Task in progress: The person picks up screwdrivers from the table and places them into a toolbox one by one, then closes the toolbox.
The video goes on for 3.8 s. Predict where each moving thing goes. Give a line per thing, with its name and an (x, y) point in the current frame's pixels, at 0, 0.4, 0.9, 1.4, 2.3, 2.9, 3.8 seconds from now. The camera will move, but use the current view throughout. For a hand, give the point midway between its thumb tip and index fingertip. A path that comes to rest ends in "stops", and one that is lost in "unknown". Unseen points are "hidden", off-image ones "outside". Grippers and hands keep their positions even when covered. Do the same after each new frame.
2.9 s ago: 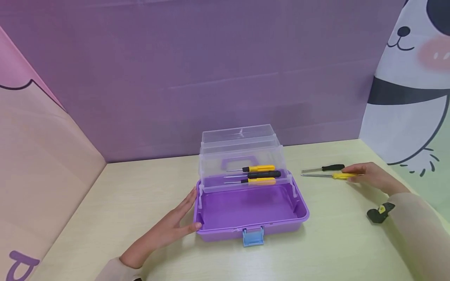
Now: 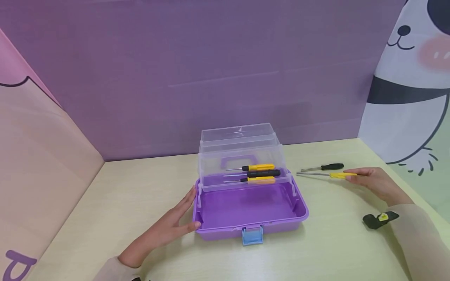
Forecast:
yellow-handled screwdriver: (328, 175) (327, 170) (330, 164) (330, 162) (325, 160) (316, 162) (300, 165)
right hand: (333, 174) (335, 170) (338, 165) (339, 163) (332, 161) (326, 161) (310, 164)

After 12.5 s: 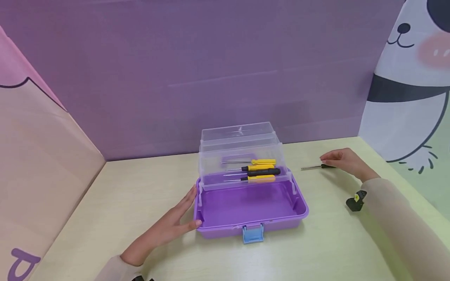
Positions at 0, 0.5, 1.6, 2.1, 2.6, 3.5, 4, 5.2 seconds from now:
right hand: (313, 159) (318, 159) (325, 164) (325, 166) stops

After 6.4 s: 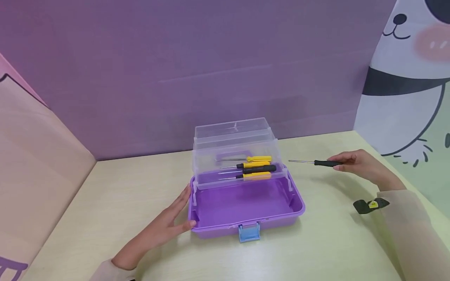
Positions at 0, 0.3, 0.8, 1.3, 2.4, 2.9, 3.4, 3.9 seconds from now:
black-handled screwdriver: (316, 162) (315, 162) (314, 160) (311, 159) (297, 160) (287, 164) (283, 165) (278, 165)
right hand: (322, 164) (321, 163) (320, 162) (318, 161) (305, 161) (295, 164) (291, 164) (287, 164)

